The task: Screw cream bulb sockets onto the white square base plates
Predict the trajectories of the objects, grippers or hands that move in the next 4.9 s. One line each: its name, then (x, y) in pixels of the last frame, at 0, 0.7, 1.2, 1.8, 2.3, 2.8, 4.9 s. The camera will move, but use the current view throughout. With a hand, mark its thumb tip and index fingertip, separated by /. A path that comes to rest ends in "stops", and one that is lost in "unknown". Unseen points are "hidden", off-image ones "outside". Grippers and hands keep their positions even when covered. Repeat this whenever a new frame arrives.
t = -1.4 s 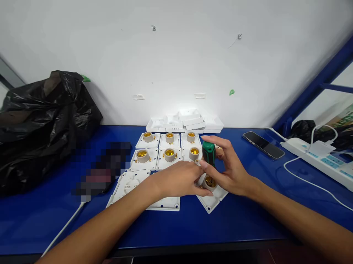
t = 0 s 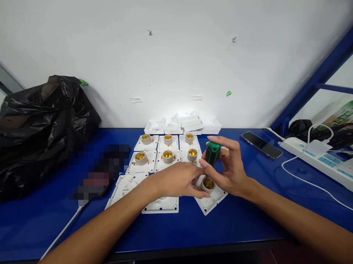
green and black screwdriver: (211, 155) (213, 156) (223, 155) (227, 148) (211, 150) (186, 169) (207, 152)
white base plate with cream socket: (209, 188) (205, 185) (205, 184) (200, 186) (166, 158) hidden hidden
left hand: (211, 198)/(201, 188) (209, 191)/(200, 183) (209, 194)/(205, 179) (205, 196)/(190, 181) (172, 166)/(155, 158) unknown
right hand: (201, 164)/(210, 139) (204, 163)/(214, 139) (211, 156)/(224, 142) (231, 126)/(231, 127) (219, 134)/(217, 131) (191, 163)/(187, 158) (217, 137)/(217, 137)

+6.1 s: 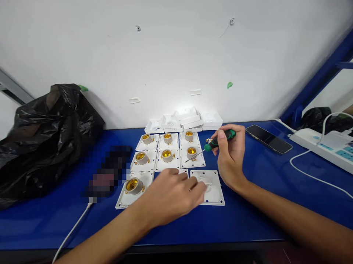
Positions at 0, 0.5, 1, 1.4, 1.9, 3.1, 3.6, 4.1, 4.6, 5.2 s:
green and black screwdriver: (211, 144) (206, 143) (218, 139) (224, 142) hidden hidden (247, 123) (235, 130) (231, 131) (226, 134)
left hand: (203, 188)/(194, 191) (218, 191)/(211, 193) (212, 189)/(208, 191) (214, 179)/(203, 187) (206, 161)/(192, 174) (208, 168)/(209, 169) (208, 170)/(210, 171) (211, 176)/(212, 173) (211, 172)/(202, 180) (213, 168)/(188, 174)
right hand: (220, 133)/(220, 132) (214, 138)/(214, 134) (228, 129)/(231, 125) (233, 126)/(236, 121) unknown

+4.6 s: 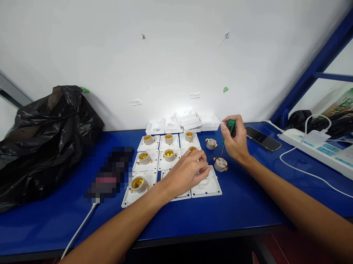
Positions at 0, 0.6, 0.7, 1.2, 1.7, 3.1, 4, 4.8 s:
cream bulb socket: (221, 164) (221, 164) (221, 164) (221, 164) (222, 165) (211, 182) (213, 171) (212, 175)
left hand: (212, 169)/(204, 177) (214, 163)/(191, 170) (215, 165)/(191, 170) (213, 167)/(193, 172) (220, 170)/(226, 164) (201, 187)/(218, 182) (216, 179)/(218, 165) (217, 184)/(223, 172)
right hand: (222, 125)/(222, 124) (226, 125)/(221, 125) (225, 125)/(220, 124) (225, 123)/(221, 124) (227, 122)/(222, 123) stops

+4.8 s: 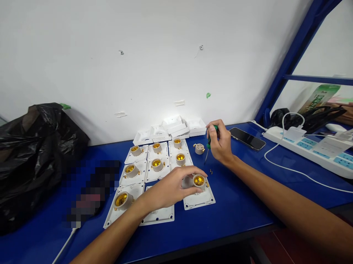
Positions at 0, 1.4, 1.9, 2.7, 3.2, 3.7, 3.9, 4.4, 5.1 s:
green and black screwdriver: (210, 139) (210, 139) (209, 141) (204, 140) (204, 140) (202, 139) (203, 138) (203, 139) (207, 139)
left hand: (204, 191)/(209, 177) (201, 199)/(207, 183) (202, 195)/(209, 186) (204, 196)/(205, 184) (204, 194)/(203, 181) stops
right hand: (210, 127)/(207, 130) (209, 128)/(205, 130) (210, 127)/(206, 130) (201, 135)/(199, 129) (196, 139)/(197, 129) (198, 138)/(195, 128) (198, 137)/(196, 128) (198, 137)/(198, 127) (202, 135)/(201, 128)

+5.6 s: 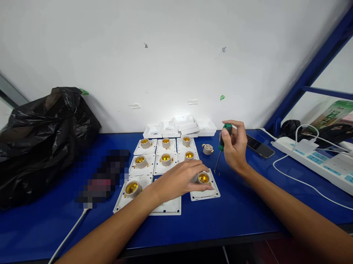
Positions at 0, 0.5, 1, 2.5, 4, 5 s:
green and black screwdriver: (223, 141) (220, 140) (222, 138) (217, 138) (218, 145) (209, 150)
small metal screw: (215, 172) (203, 166) (203, 163) (195, 161) (203, 177) hidden
left hand: (214, 190)/(210, 177) (211, 174)/(210, 168) (207, 166)/(207, 167) (199, 161)/(199, 165) (207, 196)/(201, 178) (207, 191)/(199, 183)
right hand: (222, 131)/(222, 125) (229, 125)/(229, 122) (230, 123)/(231, 121) (226, 132)/(227, 119) (209, 145)/(219, 126) (203, 155)/(206, 134)

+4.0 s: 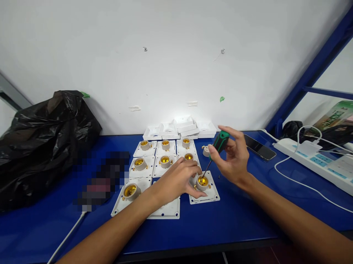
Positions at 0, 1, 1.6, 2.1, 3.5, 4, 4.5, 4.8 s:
green and black screwdriver: (217, 147) (207, 153) (208, 152) (207, 153) (207, 151) (209, 154) (209, 158) (210, 160)
right hand: (208, 148)/(218, 128) (202, 157)/(204, 137) (202, 158)/(204, 139) (202, 158)/(204, 138) (203, 154)/(204, 137) (205, 155)/(208, 140) (211, 154)/(211, 144) (207, 156)/(212, 146)

